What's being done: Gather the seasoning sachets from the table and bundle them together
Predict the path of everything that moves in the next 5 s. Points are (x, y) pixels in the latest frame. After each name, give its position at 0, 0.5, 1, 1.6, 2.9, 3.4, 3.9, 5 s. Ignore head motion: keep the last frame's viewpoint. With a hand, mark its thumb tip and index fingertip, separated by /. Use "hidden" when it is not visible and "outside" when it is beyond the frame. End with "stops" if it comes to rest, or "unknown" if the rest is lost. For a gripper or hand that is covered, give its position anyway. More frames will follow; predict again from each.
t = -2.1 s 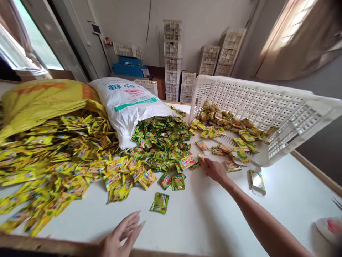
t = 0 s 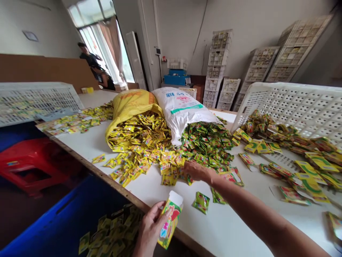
small yellow-green printed carton: (169, 221) (178, 214) (187, 207) (187, 222) (187, 226) (184, 224) (183, 231) (154, 243)

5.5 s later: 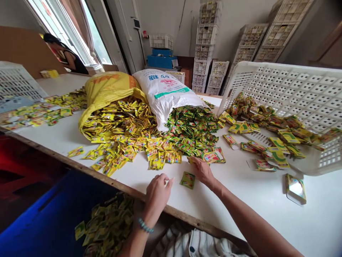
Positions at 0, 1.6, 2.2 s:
small yellow-green printed carton: (211, 156) (214, 157) (198, 173)
bunch of yellow and green sachets: (192, 160) (224, 156) (216, 161)
left hand: (173, 178)/(170, 181) (212, 163)/(210, 152) (191, 166)/(186, 165)
right hand: (195, 165)/(189, 157) (224, 153)/(226, 157) (217, 160)/(218, 163)

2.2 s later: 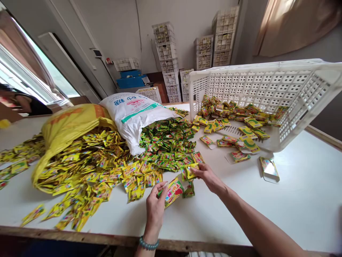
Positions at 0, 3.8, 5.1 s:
small yellow-green printed carton: (173, 191) outside hidden
left hand: (167, 185)/(165, 184) (120, 244)/(119, 221) (188, 178)/(184, 172)
right hand: (189, 170)/(193, 173) (111, 253)/(117, 234) (198, 178)/(203, 180)

